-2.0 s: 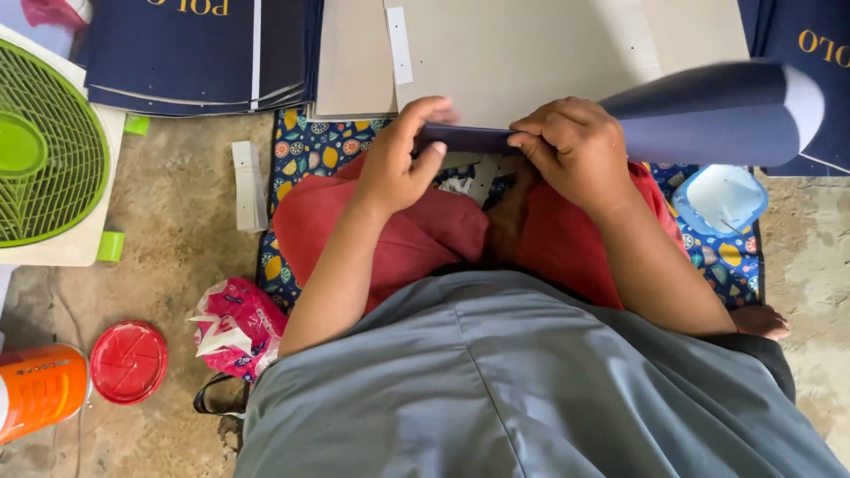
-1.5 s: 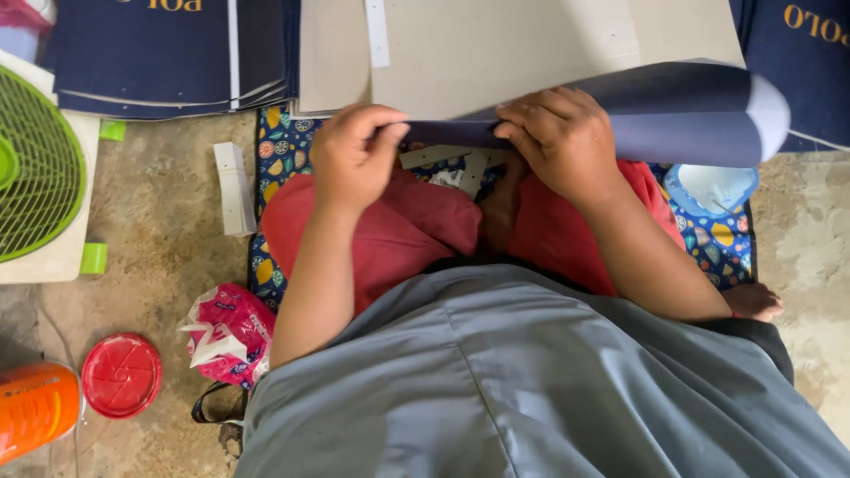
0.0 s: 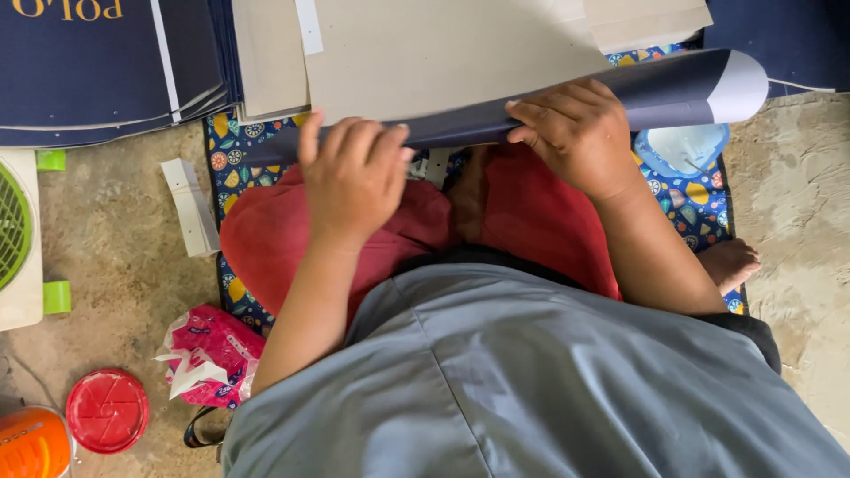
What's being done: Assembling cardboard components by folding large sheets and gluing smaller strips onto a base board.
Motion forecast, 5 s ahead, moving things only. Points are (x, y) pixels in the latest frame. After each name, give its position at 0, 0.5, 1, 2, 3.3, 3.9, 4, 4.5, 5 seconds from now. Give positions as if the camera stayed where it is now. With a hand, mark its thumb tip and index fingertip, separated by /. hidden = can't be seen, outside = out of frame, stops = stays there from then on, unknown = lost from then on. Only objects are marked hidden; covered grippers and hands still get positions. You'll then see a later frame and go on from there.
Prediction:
navy POLO paper bag sheet: (465, 100) (494, 85) (496, 71) (493, 74) (466, 83) (462, 77) (464, 74) (463, 80) (478, 71)
left hand: (405, 142)/(403, 131) (443, 132)/(437, 132) (433, 131)/(430, 134) (402, 114)/(395, 121) (398, 110)/(391, 123) (409, 112)/(401, 126) (413, 114)/(404, 126) (404, 126)/(386, 133) (264, 126)/(286, 132)
right hand: (503, 130)/(515, 107) (541, 130)/(555, 112) (730, 89)/(742, 96) (728, 89)/(750, 93) (582, 102)/(611, 89) (506, 103)/(535, 91) (479, 111)/(505, 97) (470, 127)/(498, 110) (626, 134)/(644, 132)

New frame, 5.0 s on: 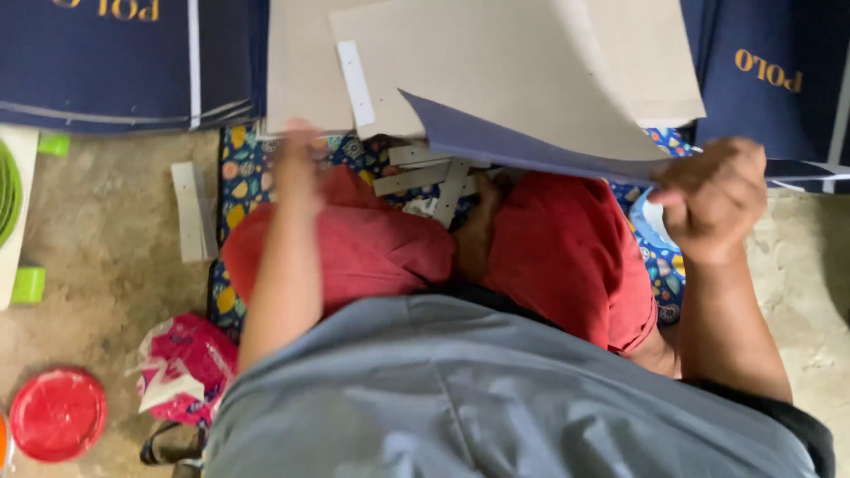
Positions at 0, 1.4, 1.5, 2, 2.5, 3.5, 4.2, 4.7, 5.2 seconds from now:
navy POLO paper bag sheet: (511, 106) (446, 31) (421, 46) (549, 97) (543, 117) (510, 129) (507, 153) (513, 145) (500, 142)
left hand: (287, 128)/(306, 137) (501, 174)/(489, 140) (473, 173)/(434, 141) (314, 61)/(264, 26) (293, 101)/(278, 76) (280, 159)/(267, 145) (298, 141)/(284, 129) (344, 150)/(318, 121) (491, 193)/(511, 153)
right hand: (646, 184)/(660, 183) (446, 105)/(457, 78) (483, 127)/(495, 108) (800, 135)/(792, 107) (774, 159)/(782, 135) (733, 177)/(782, 134) (642, 224)/(651, 186) (614, 216)/(620, 179) (612, 192)/(624, 152)

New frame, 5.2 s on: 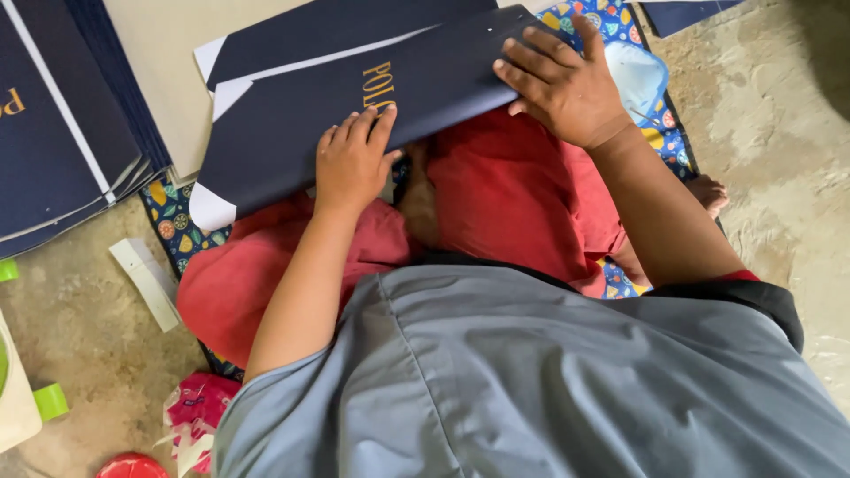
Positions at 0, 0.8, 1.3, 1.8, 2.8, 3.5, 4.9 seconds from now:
navy POLO paper bag sheet: (372, 100) (301, 97) (274, 111) (270, 126) (513, 23) outside outside
left hand: (394, 153)/(389, 107) (365, 127)/(351, 100) (376, 118)/(364, 121) (359, 122)/(354, 124) (257, 158)/(251, 162) (445, 116)/(435, 74) (422, 133)/(416, 105)
right hand: (506, 105)/(499, 59) (490, 88)/(495, 78) (417, 111)/(417, 98) (450, 90)/(448, 90) (570, 68)/(570, 51) (678, 108)/(670, 95) (610, 13)/outside

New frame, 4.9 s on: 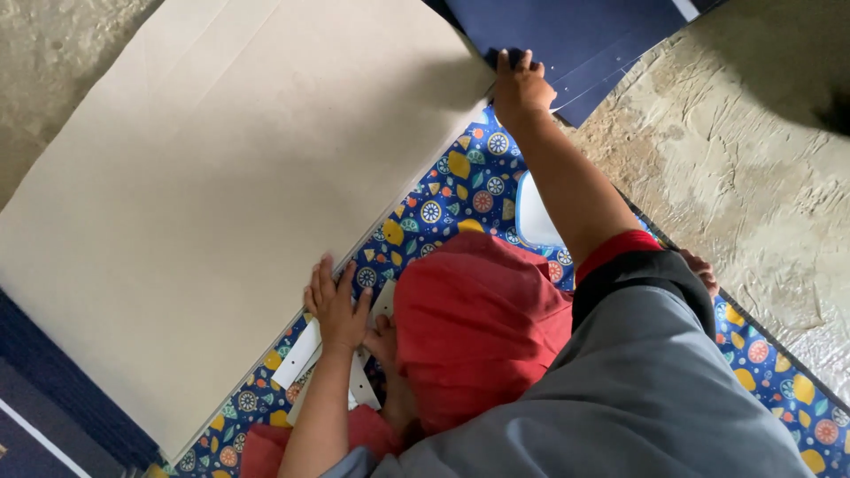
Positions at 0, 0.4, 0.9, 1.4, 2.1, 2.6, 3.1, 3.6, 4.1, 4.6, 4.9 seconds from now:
navy POLO paper bag sheet: (571, 33) (577, 33) (564, 39) (558, 39) (567, 39) (545, 53) (557, 40) (512, 90) stops
left hand: (368, 291)/(351, 265) (367, 290)/(351, 264) (364, 289)/(348, 263) (361, 290)/(346, 263) (363, 291)/(348, 263) (363, 291)/(347, 264) (363, 291)/(346, 264) (340, 283)/(328, 263) (344, 279)/(329, 257) (348, 331)/(321, 320) (347, 339)/(323, 330)
right hand: (505, 89)/(502, 51) (514, 74)/(518, 30) (513, 82)/(510, 50) (517, 91)/(514, 71) (575, 68)/(561, 44) (524, 105)/(526, 79) (516, 90)/(530, 59) (386, 156)/(387, 142) (349, 195)/(342, 182) (352, 301)/(337, 287) (342, 333)/(334, 315)

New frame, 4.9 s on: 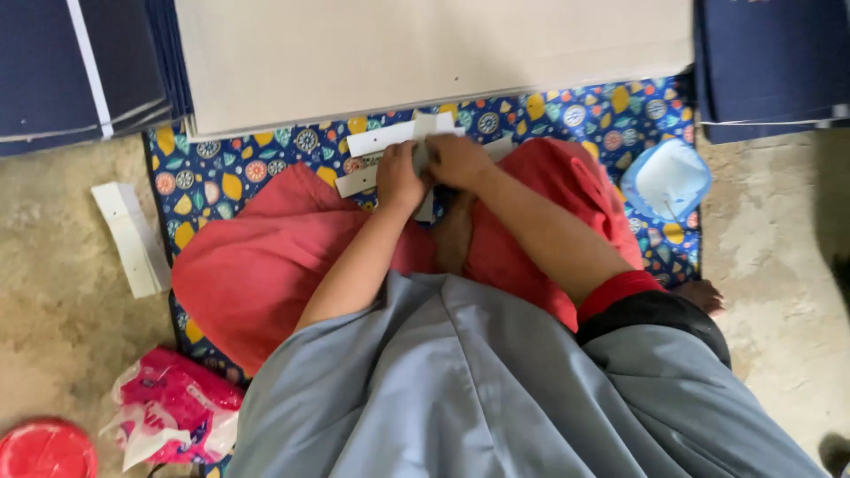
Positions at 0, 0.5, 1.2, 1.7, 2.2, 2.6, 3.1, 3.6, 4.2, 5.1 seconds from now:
white two-hole cardboard strip: (424, 153) (402, 147) (558, 211) (697, 187) (724, 172) (715, 165) (692, 161) (689, 160) (750, 210) (723, 248)
thin glue brush: (672, 212) (672, 212) (672, 212) (672, 212) (713, 204) (686, 187) (685, 194) (702, 181) (649, 176) (686, 183)
left hand: (432, 167)/(417, 145) (423, 153)/(417, 129) (491, 175)/(499, 154) (583, 170)/(588, 144) (589, 166)/(589, 141) (586, 163)/(586, 140) (577, 162)/(577, 137) (576, 162)/(578, 136) (581, 172)/(594, 153) (558, 180)/(572, 163)
right hand: (433, 159)/(431, 142) (434, 165)/(435, 135) (569, 196)/(566, 170) (670, 232)/(708, 213) (718, 209)/(724, 203) (698, 196)/(701, 188) (720, 196)/(704, 204) (758, 203)/(731, 209) (715, 202)/(708, 198) (750, 230)/(748, 212)

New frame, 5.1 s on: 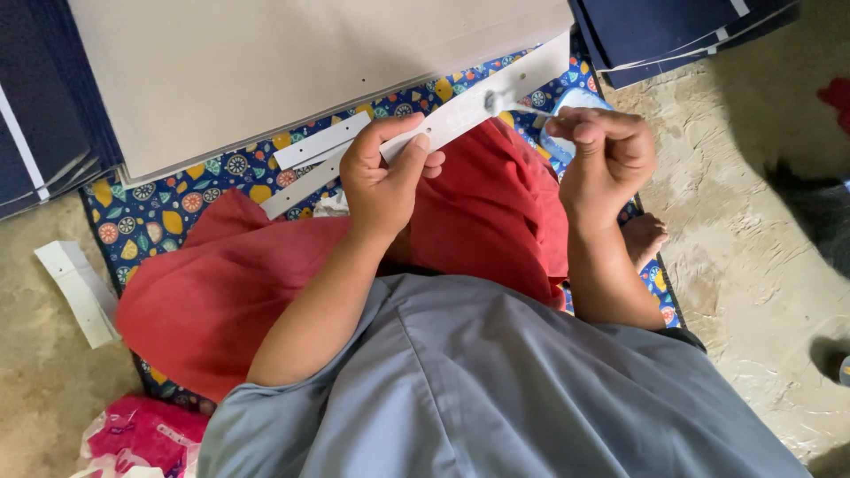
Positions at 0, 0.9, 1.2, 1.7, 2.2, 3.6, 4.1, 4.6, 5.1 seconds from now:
white two-hole cardboard strip: (475, 104) (486, 110) (475, 111) (472, 106) (475, 111) (322, 147) (269, 134) (261, 118) (263, 114)
thin glue brush: (526, 109) (509, 118) (534, 105) (534, 121) (552, 104) hidden hidden hidden hidden
left hand: (418, 135)/(423, 116) (426, 143)/(429, 124) (421, 142)/(425, 123) (414, 137)/(419, 118) (419, 141)/(423, 124) (282, 155)/(283, 139) (233, 155)/(216, 134) (222, 174)/(200, 141) (213, 170)/(214, 157)
right hand: (586, 132)/(586, 120) (572, 138)/(571, 122) (596, 130)/(593, 118) (592, 139)/(590, 128) (603, 129)/(600, 116) (390, 112)/(384, 117) (321, 137)/(301, 118) (307, 119)/(288, 88) (307, 112)/(291, 81)

